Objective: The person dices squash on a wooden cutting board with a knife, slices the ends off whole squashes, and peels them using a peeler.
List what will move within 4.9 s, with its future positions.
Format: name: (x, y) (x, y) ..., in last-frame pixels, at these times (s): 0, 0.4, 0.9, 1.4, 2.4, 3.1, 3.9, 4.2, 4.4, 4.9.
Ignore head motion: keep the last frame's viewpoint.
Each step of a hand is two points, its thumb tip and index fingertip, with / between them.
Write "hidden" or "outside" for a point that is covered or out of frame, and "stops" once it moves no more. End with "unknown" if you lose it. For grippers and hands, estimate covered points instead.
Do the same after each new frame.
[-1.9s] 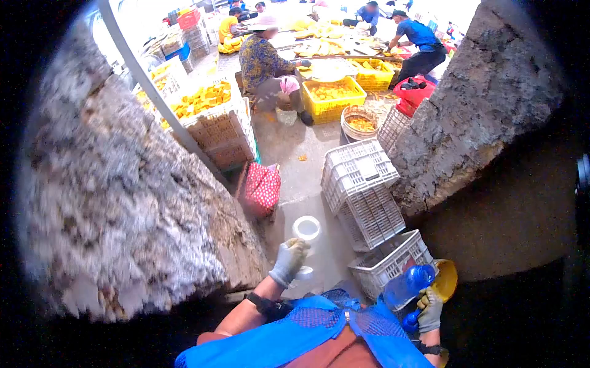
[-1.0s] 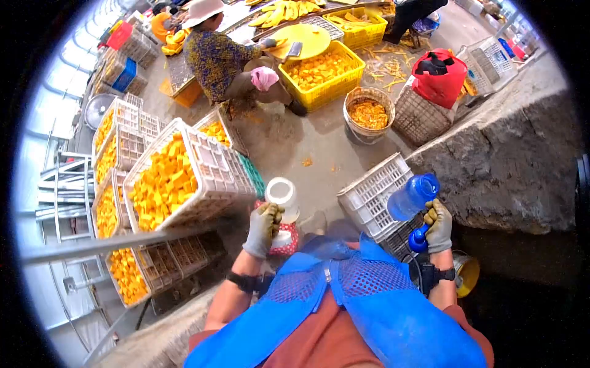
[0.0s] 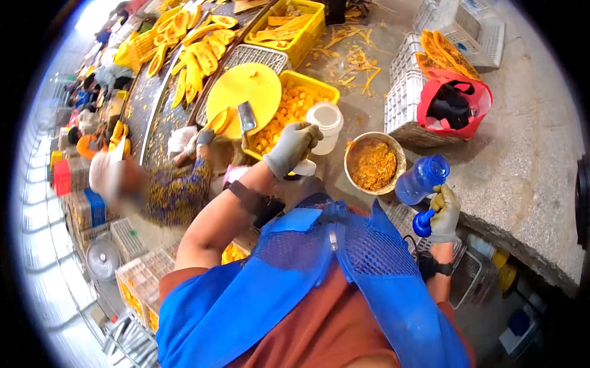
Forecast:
clear plastic bottle with white lid: (324, 126) (317, 35) outside outside hidden hidden hidden hidden hidden hidden
blue plastic water bottle: (421, 179) (405, 84) (408, 6) outside hidden hidden hidden hidden hidden hidden
left hand: (316, 130)/(321, 139) (311, 36)/(314, 40) outside outside unknown
right hand: (446, 185)/(437, 190) (435, 87)/(425, 92) (424, 11)/(420, 14) outside unknown

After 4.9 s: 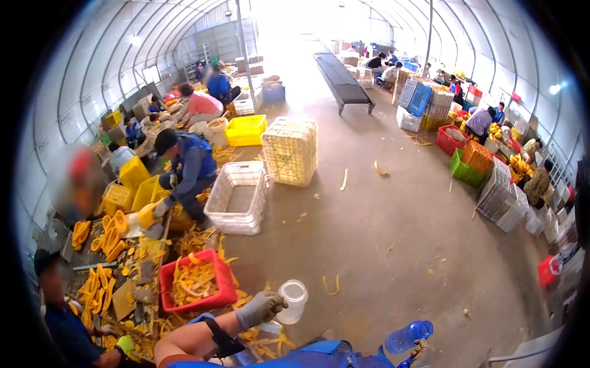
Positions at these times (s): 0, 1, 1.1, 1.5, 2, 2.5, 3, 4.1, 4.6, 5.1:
clear plastic bottle with white lid: (291, 302) (332, 104) (331, 100) (322, 84) (313, 71) (305, 63) (299, 58) (289, 53) stops
blue plastic water bottle: (408, 337) (398, 132) (393, 121) (372, 97) (352, 78) (335, 69) (323, 62) (308, 56) (306, 55) (303, 54)
left hand: (282, 299)/(286, 306) (328, 103)/(329, 104) (325, 98)/(328, 100) (317, 82)/(318, 83) (311, 71)/(312, 71) (303, 62)/(304, 62) (297, 58)/(299, 58) (288, 53)/(289, 54) stops
right hand: (423, 332)/(418, 336) (407, 130)/(405, 131) (400, 120)/(399, 121) (376, 97)/(374, 97) (357, 75)/(356, 76) (339, 68)/(338, 68) (327, 60)/(326, 60) (311, 54)/(310, 55) (308, 54)/(307, 54) (305, 53)/(305, 53)

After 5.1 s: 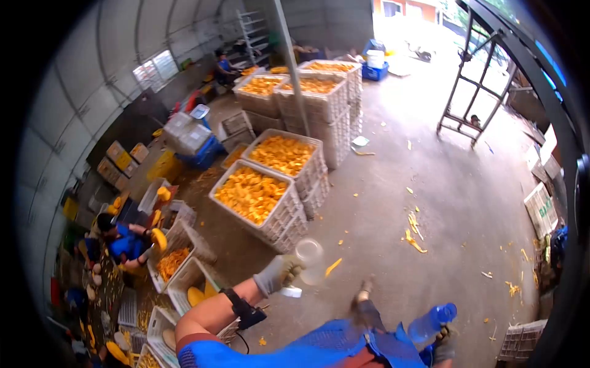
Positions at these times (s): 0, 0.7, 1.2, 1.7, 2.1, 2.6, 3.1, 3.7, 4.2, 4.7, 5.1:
clear plastic bottle with white lid: (310, 260) (363, 107) (384, 71) (375, 56) (359, 51) (339, 45) (326, 41) (315, 38) (311, 40) (308, 36) (300, 38)
blue plastic water bottle: (431, 323) (443, 151) (440, 114) (419, 78) (399, 65) (376, 52) (358, 48) (345, 42) (340, 44) (326, 37) (314, 37)
left hand: (301, 262)/(303, 267) (361, 107)/(362, 107) (382, 71)/(382, 71) (374, 56)/(375, 57) (357, 51)/(359, 51) (338, 45)/(340, 46) (325, 41)/(327, 41) (314, 37)/(315, 38) (309, 39)/(310, 38) (307, 36)/(308, 36) (300, 38)/(301, 38)
right hand: (449, 321)/(445, 325) (454, 145)/(452, 146) (445, 109)/(442, 109) (423, 74)/(422, 74) (402, 60)/(401, 61) (378, 49)/(378, 49) (360, 45)/(359, 46) (347, 39)/(346, 39) (341, 41)/(341, 42) (327, 34)/(327, 35) (314, 35)/(315, 35)

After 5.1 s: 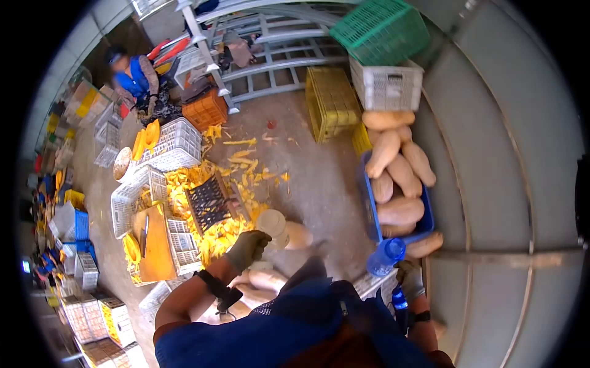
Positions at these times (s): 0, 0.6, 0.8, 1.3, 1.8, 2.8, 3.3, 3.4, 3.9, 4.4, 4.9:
clear plastic bottle with white lid: (273, 228) (259, 125) (256, 115) (245, 94) (258, 94) (260, 94) (260, 94) (260, 94) hidden hidden hidden
blue plastic water bottle: (385, 257) (327, 119) (301, 101) (273, 92) (275, 90) (277, 93) (277, 93) (277, 93) hidden hidden hidden
left hand: (265, 232)/(268, 236) (259, 143)/(260, 134) (254, 121)/(257, 123) (248, 96)/(251, 97) (260, 95)/(263, 96) (230, 132)/(231, 135) (219, 145)/(222, 150) (233, 141)/(236, 145) (285, 134)/(287, 143) (216, 203)/(215, 208) (180, 163)/(180, 168)
right hand: (401, 261)/(396, 268) (336, 116)/(335, 120) (309, 97)/(310, 100) (279, 86)/(279, 87) (281, 87)/(279, 89) (222, 71)/(215, 79) (219, 22)/(206, 31) (224, 5)/(214, 8) outside (177, 14)/(175, 17) (149, 144)/(151, 148)

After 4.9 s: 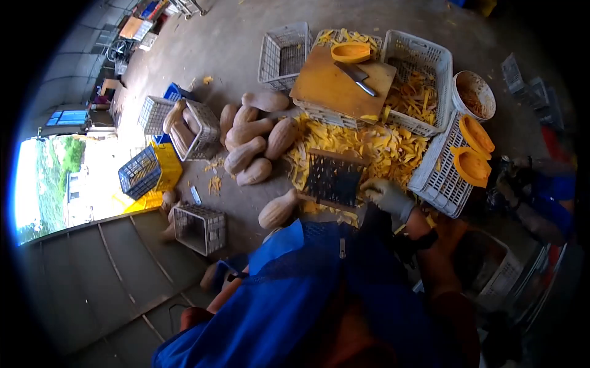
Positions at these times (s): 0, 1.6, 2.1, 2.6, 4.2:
whole pale squash: (267, 100) (267, 100) (267, 100) (267, 100) (293, 126)
left hand: (288, 226)/(289, 220) (292, 78)/(288, 80) (291, 89)/(297, 84) (294, 94)/(296, 99) (260, 117)/(267, 113)
right hand: (365, 198)/(359, 194) (365, 104)/(376, 98) (369, 102)/(378, 95) (356, 101)/(360, 93) (278, 111)/(281, 113)

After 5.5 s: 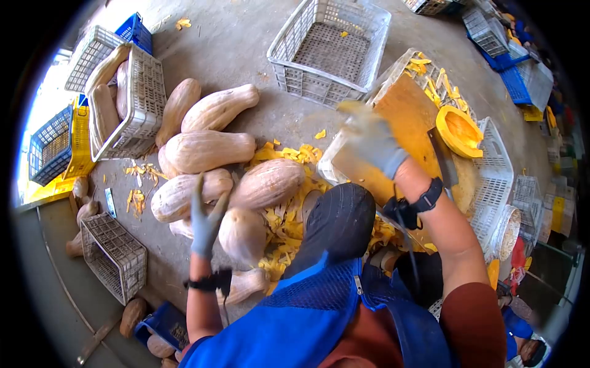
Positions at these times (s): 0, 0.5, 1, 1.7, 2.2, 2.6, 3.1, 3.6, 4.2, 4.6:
peeled hollow squash half: (459, 132) (459, 132) (459, 132) (473, 129) (410, 185) (409, 185) (410, 186) (411, 187) (411, 185) (408, 183)
steel cleaver: (444, 161) (444, 161) (444, 161) (444, 161) (444, 161) (444, 169) (447, 200) (447, 194) (423, 206) (446, 199)
empty white plastic crate: (330, 51) (330, 45) (311, 79) (318, 78) stops
left hand: (230, 195)/(206, 174) (352, 90)/(357, 82) (312, 154)/(320, 151) (424, 151)/(424, 142) (427, 199)/(432, 170) (432, 179)/(426, 156) (433, 175)/(423, 155) (431, 176)/(422, 156) (433, 175)/(423, 155) (420, 166)/(416, 150)
right hand: (345, 132)/(343, 116) (398, 155)/(408, 137) (400, 153)/(411, 137) (486, 136)/(488, 127) (437, 225)/(436, 222) (451, 202)/(455, 196) (449, 238)/(455, 228) (448, 233)/(451, 226) (416, 244)/(420, 239) (440, 243)/(446, 238)

